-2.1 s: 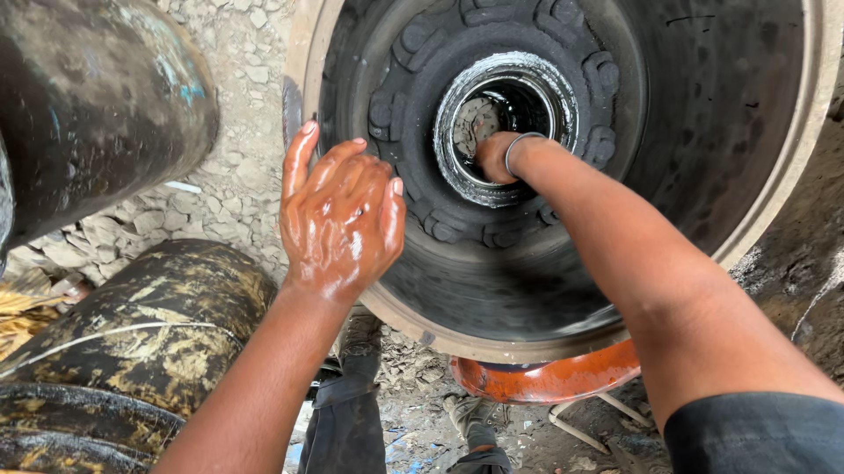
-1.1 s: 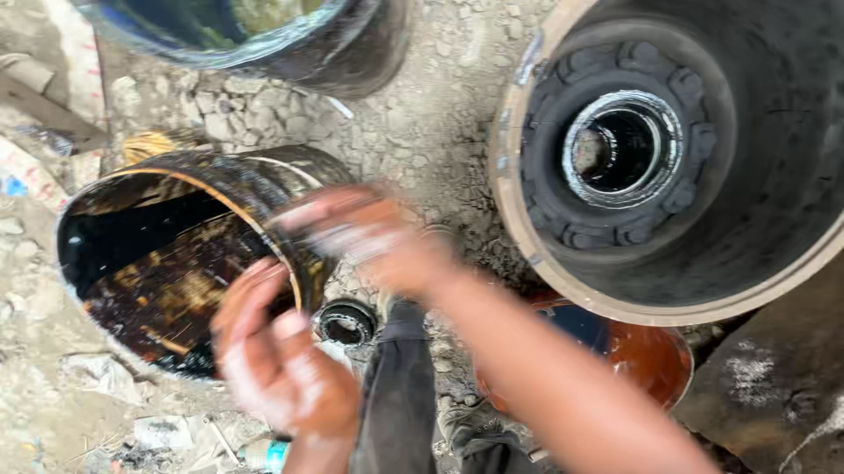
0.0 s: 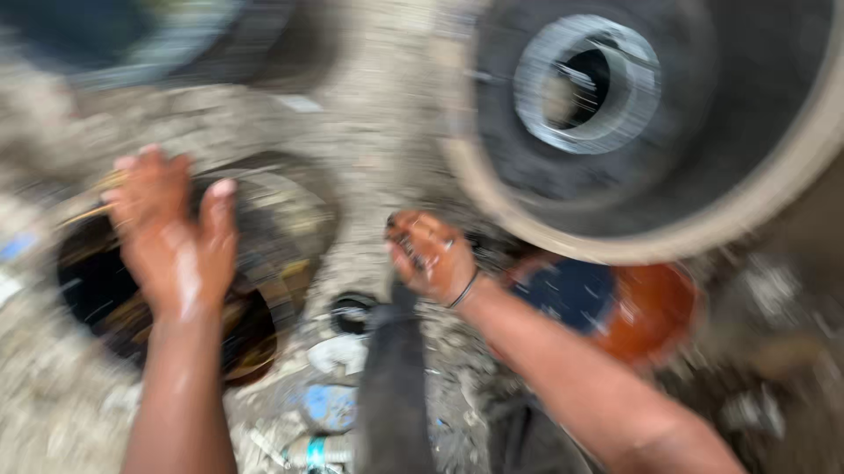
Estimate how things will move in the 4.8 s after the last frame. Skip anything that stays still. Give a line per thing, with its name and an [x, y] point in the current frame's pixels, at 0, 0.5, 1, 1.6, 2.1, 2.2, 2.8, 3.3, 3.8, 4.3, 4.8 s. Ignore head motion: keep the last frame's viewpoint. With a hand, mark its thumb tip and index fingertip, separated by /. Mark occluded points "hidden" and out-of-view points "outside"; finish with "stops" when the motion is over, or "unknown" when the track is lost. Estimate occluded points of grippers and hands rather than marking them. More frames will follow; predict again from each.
dark wet cleaning rag: hidden [549, 309] [532, 295] [569, 323] [612, 343] [617, 336] [653, 325] [583, 21] [537, 97] [534, 121] [551, 87]
left hand: [222, 191]/[196, 167] [516, 324]/[515, 304] [522, 314]/[514, 294] [573, 319]/[579, 315] [617, 339]/[633, 320] [628, 344]/[635, 331] [678, 344]/[687, 330] [546, 74]/[541, 53] [506, 78]/[507, 63] [509, 78]/[511, 72] [510, 83]/[509, 74]
right hand: [393, 255]/[392, 232] [534, 314]/[554, 315] [514, 307]/[541, 302] [578, 324]/[569, 312] [604, 335]/[597, 321] [601, 334]/[595, 325] [669, 330]/[664, 315] [589, 45]/[613, 24] [570, 91]/[561, 103] [524, 126]/[531, 117] [547, 77]/[544, 92]

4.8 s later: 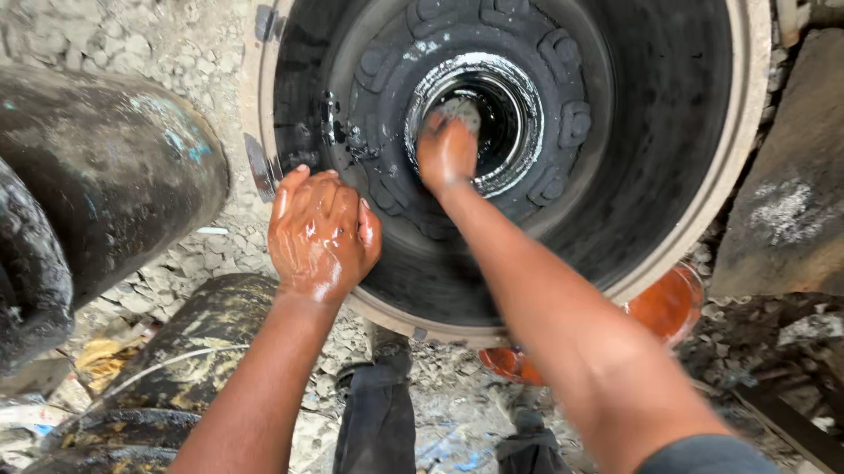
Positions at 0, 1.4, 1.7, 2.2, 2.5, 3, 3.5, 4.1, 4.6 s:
dark wet cleaning rag: [448, 116] [458, 160] [473, 97] [485, 150] [487, 147] [471, 91] [481, 82] [513, 93] [505, 57]
left hand: [360, 203]/[351, 198] [373, 196]/[356, 207] [373, 200]/[362, 215] [373, 203]/[360, 211] stops
right hand: [438, 111]/[444, 124] [461, 188]/[453, 167] [516, 127]/[519, 117] [503, 179]/[473, 151] [483, 165]/[496, 152] [453, 82]/[462, 81] [494, 95]/[477, 80] [529, 107]/[547, 77] [509, 62]/[515, 32]

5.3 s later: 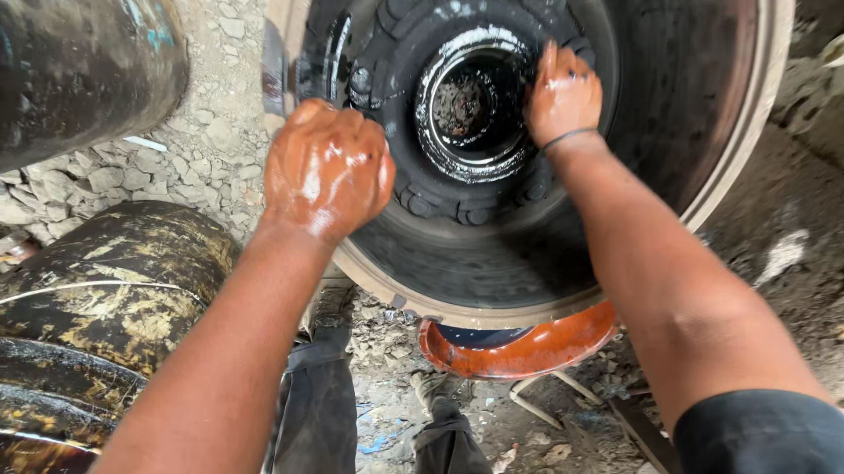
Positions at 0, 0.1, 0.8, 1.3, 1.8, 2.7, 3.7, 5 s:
dark wet cleaning rag: [530, 72] [528, 77] [539, 50] [536, 100] [537, 72] [530, 99] [458, 154] [420, 51]
right hand: [535, 81]/[550, 49] [532, 79]/[544, 58] [534, 49]/[548, 42] [537, 90]/[561, 83] [537, 71]/[551, 49] [546, 118]/[534, 106] [468, 171]/[471, 151] [468, 49]/[450, 58]

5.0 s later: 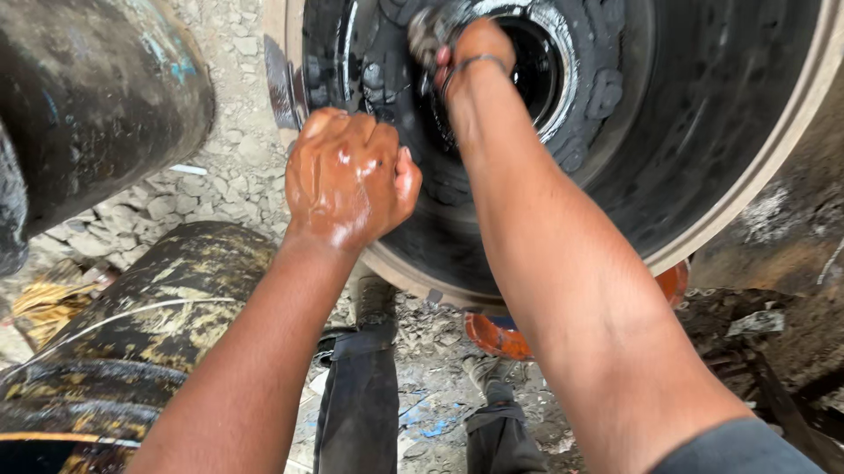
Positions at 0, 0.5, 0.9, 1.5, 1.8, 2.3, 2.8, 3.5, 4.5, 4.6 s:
dark wet cleaning rag: [431, 33] [538, 124] [573, 324] [548, 260] [549, 273] [517, 296] [519, 287] [539, 273] [530, 289] [532, 292]
left hand: [399, 154]/[384, 159] [396, 147]/[370, 153] [417, 213]/[419, 190] [516, 287]/[502, 280] [530, 287]/[512, 276] [539, 279]/[527, 276] [513, 279]/[508, 280] [539, 267]/[524, 267] [525, 279]/[523, 279] [533, 282]/[520, 286]
right hand: [481, 20]/[464, 35] [609, 131]/[586, 132] [626, 332]/[606, 318] [525, 273]/[547, 261] [526, 284]/[539, 267] [530, 280]/[521, 279] [538, 279]/[533, 281] [526, 277]/[544, 266] [544, 292]/[541, 286] [550, 275]/[545, 278]

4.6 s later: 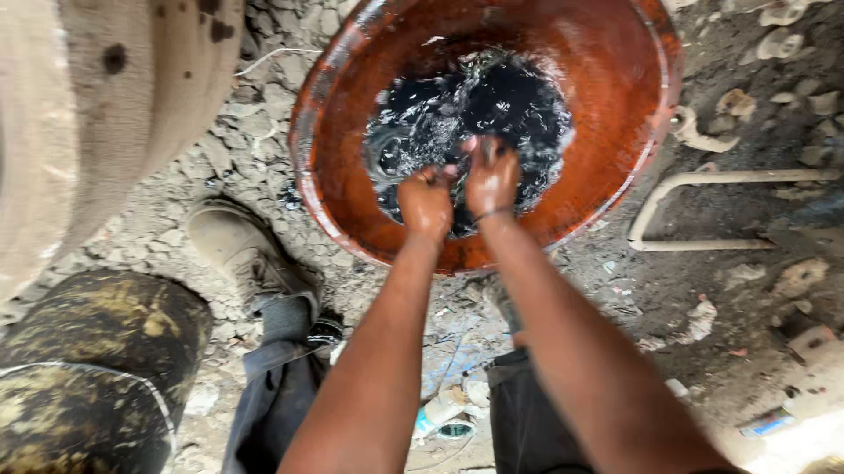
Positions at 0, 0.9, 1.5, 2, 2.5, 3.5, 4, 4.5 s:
dark wet cleaning rag: [458, 178] [467, 122] [467, 193] [503, 208] [469, 227] [450, 179] outside outside
left hand: [448, 163]/[440, 179] [398, 137]/[419, 154] [455, 196]/[448, 178] [484, 232]/[461, 152] [432, 264]/[434, 225] [311, 311]/[299, 271] outside outside
right hand: [469, 140]/[471, 148] [455, 144]/[476, 129] [473, 181]/[479, 168] [497, 186]/[472, 161] [493, 180]/[472, 185] [462, 113]/[450, 83] outside outside

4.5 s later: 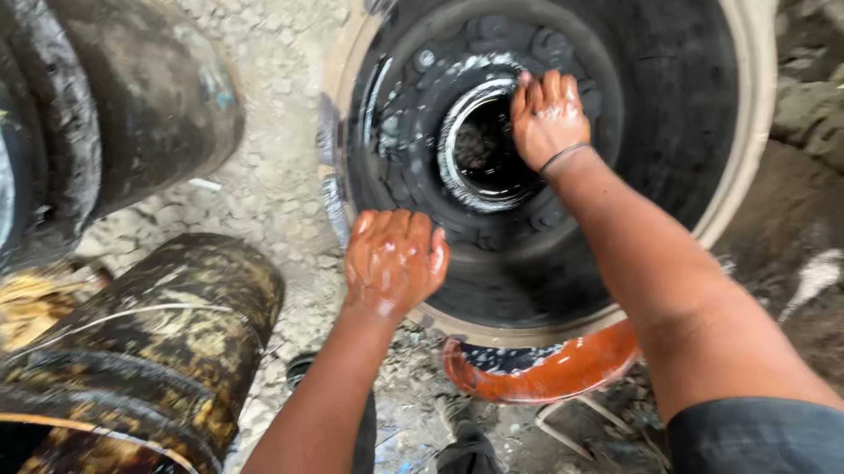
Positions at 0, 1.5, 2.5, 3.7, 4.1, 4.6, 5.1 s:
dark wet cleaning rag: [525, 82] [533, 122] [525, 168] [527, 163] [457, 126] [462, 138] [473, 142]
right hand: [522, 116]/[523, 80] [537, 138]/[542, 128] [525, 178]/[538, 190] [539, 191]/[544, 185] [463, 153]/[461, 150] [451, 168]/[451, 165] [462, 163]/[458, 160]

